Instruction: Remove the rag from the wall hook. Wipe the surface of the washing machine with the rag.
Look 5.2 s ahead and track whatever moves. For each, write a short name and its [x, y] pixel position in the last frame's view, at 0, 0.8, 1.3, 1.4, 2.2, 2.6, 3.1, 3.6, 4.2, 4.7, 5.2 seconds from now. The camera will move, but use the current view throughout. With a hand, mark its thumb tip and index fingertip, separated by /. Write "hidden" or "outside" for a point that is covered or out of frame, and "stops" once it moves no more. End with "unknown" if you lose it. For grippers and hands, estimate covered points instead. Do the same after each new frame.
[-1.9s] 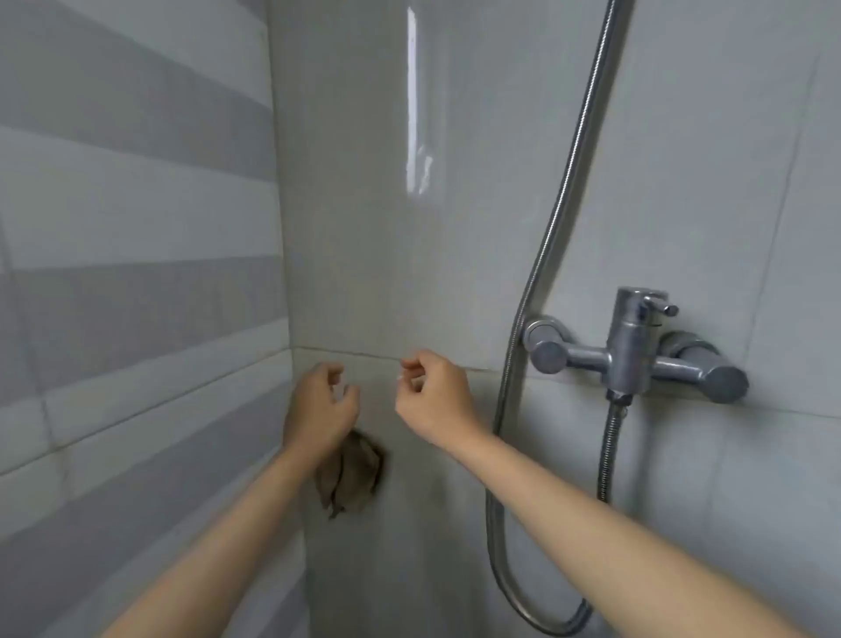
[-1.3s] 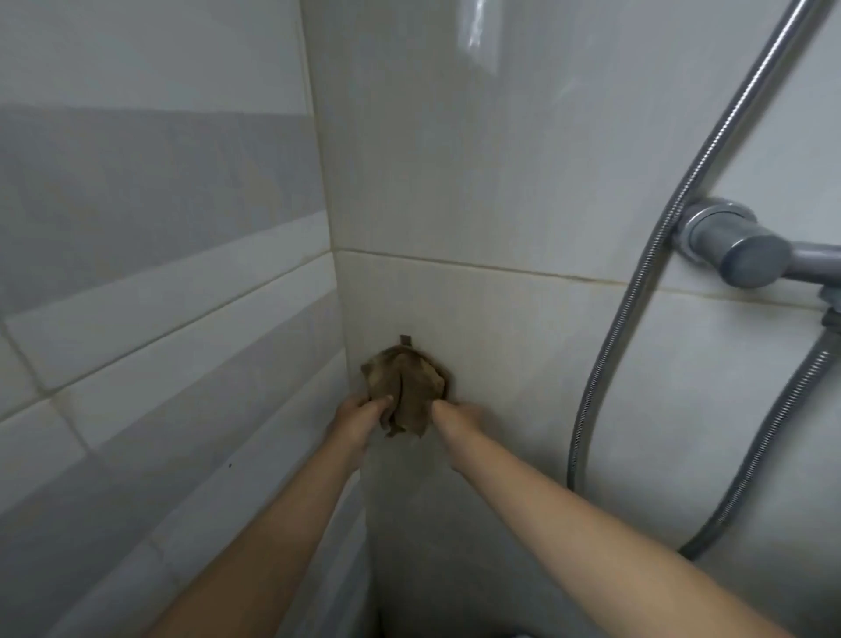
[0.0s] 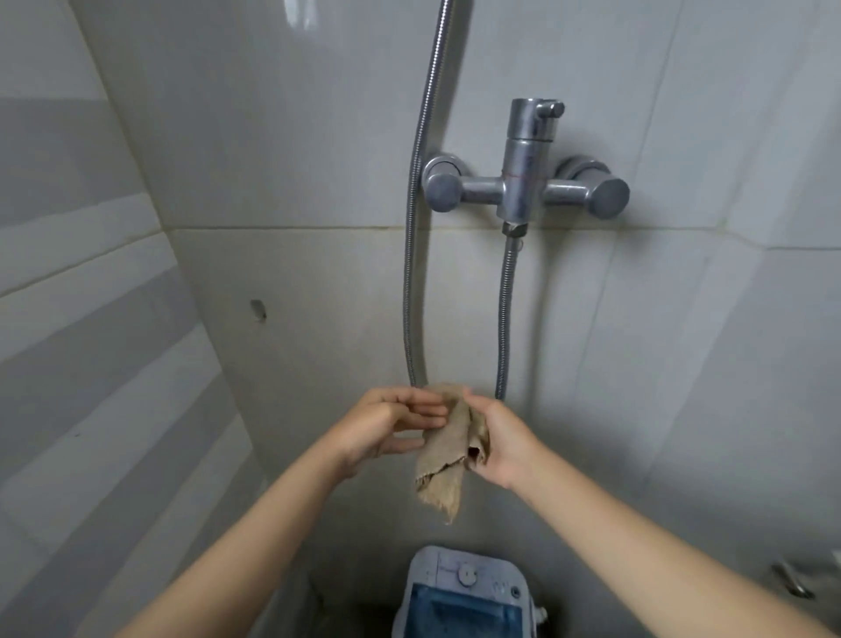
brown cloth rag: [451, 450] [523, 538] [501, 545] [498, 552] [474, 598] [432, 576] [417, 586] outside outside outside [513, 587]
left hand: [418, 423]/[445, 405] [506, 527]/[512, 517] [489, 531]/[489, 515] [487, 532]/[486, 515] outside/[425, 584] outside/[400, 615] outside/[411, 610] outside/[412, 616] outside/[402, 610] outside/[403, 612] outside/[417, 612]
right hand: [457, 395]/[436, 400] [528, 526]/[525, 506] [523, 546]/[501, 538] [515, 529]/[500, 541] [470, 597]/[475, 574] [447, 576]/[439, 562] [435, 589]/[421, 572] outside/[398, 623] outside outside [521, 604]/[514, 575]

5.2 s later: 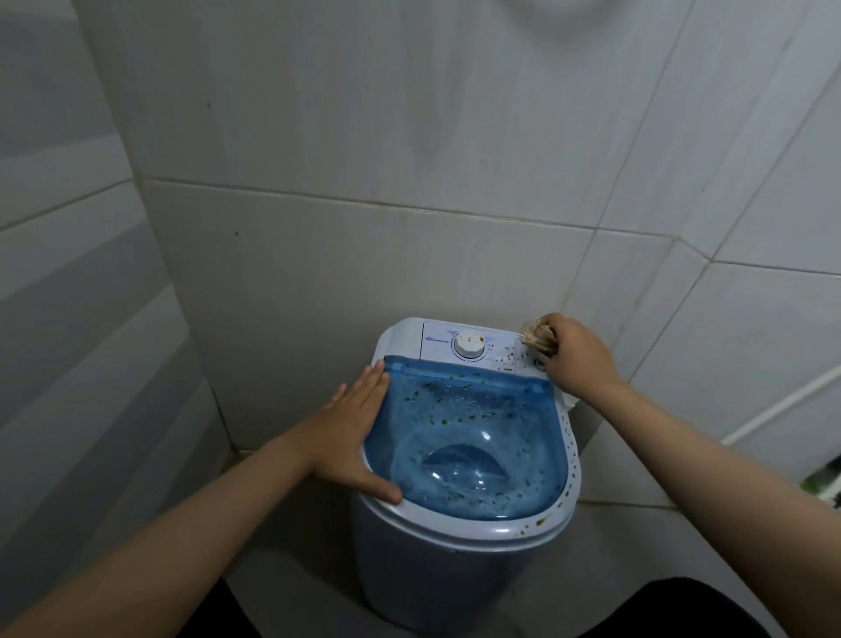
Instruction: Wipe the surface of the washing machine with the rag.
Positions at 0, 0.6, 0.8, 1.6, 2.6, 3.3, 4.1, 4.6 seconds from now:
brown cloth rag: [539, 338] [554, 370] [557, 394] [547, 502] [538, 331] [520, 384] [489, 351] [506, 372]
right hand: [548, 362]/[537, 329] [571, 390]/[549, 357] [572, 415]/[549, 381] [575, 531]/[556, 467] [549, 355]/[539, 325] [544, 387]/[514, 360] [514, 353]/[486, 326] [533, 378]/[505, 370]

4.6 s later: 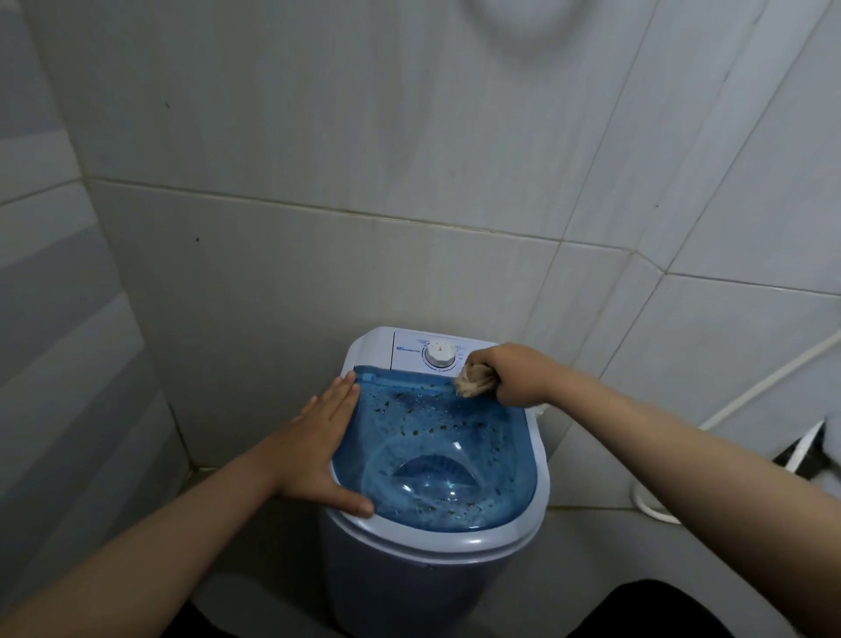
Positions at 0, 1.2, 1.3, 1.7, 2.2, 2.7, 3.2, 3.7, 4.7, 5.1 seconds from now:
brown cloth rag: [476, 380] [470, 338] [458, 345] [358, 357] [394, 386] [462, 391] [495, 440] [475, 518] [459, 383] [462, 462]
right hand: [502, 386]/[474, 378] [490, 346]/[465, 329] [481, 348]/[461, 335] [378, 342]/[366, 333] [420, 376]/[385, 361] [490, 391]/[453, 369] [522, 454]/[487, 413] [507, 531]/[482, 475] [490, 389]/[471, 370] [488, 468]/[458, 433]

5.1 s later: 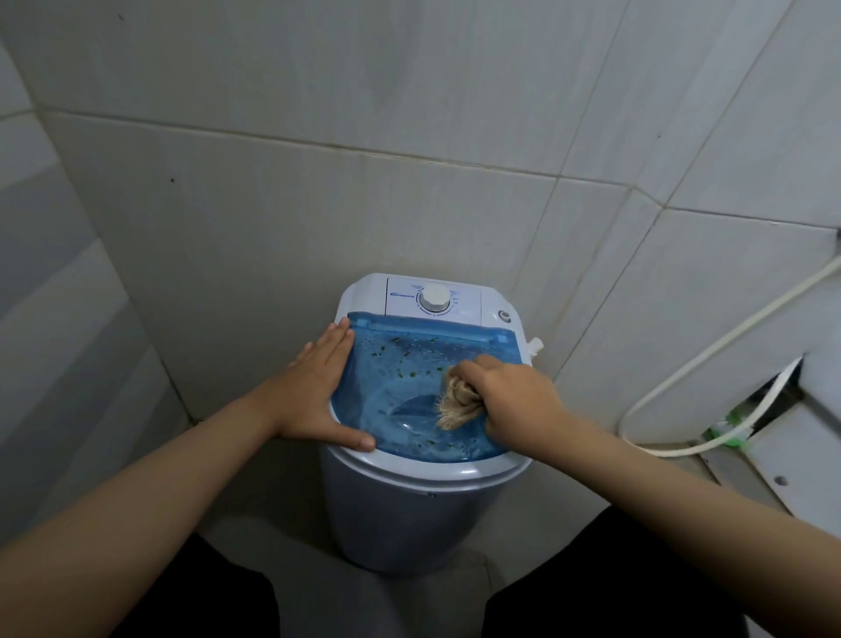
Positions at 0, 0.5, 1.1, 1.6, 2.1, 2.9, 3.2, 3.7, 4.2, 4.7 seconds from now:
brown cloth rag: [460, 400] [428, 327] [437, 382] [395, 355] [394, 330] [420, 448] [491, 471] [424, 403] [457, 417] [436, 459]
right hand: [486, 404]/[455, 373] [458, 328]/[433, 314] [469, 384]/[429, 369] [424, 349]/[393, 327] [426, 330]/[388, 314] [423, 425]/[378, 417] [497, 438]/[442, 442] [448, 406]/[414, 395] [478, 401]/[445, 396] [448, 430]/[393, 421]

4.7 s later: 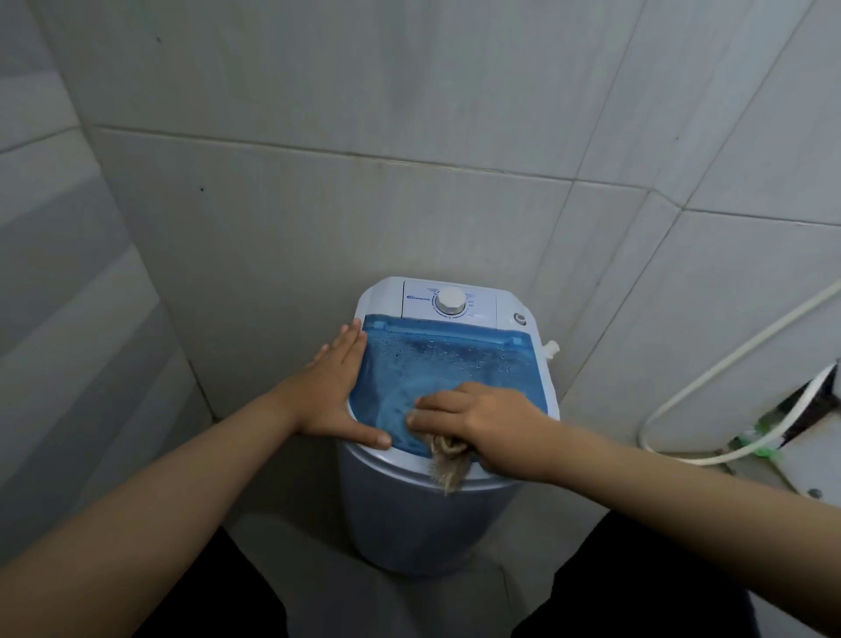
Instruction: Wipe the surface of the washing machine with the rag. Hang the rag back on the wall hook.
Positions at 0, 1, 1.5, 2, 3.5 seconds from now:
brown cloth rag: [451, 458] [497, 299] [516, 134] hidden outside
left hand: [394, 442]/[366, 324] [483, 294]/[465, 273] [489, 114]/[493, 111] unknown
right hand: [462, 430]/[409, 420] [493, 305]/[496, 282] [545, 136]/[555, 74] unknown

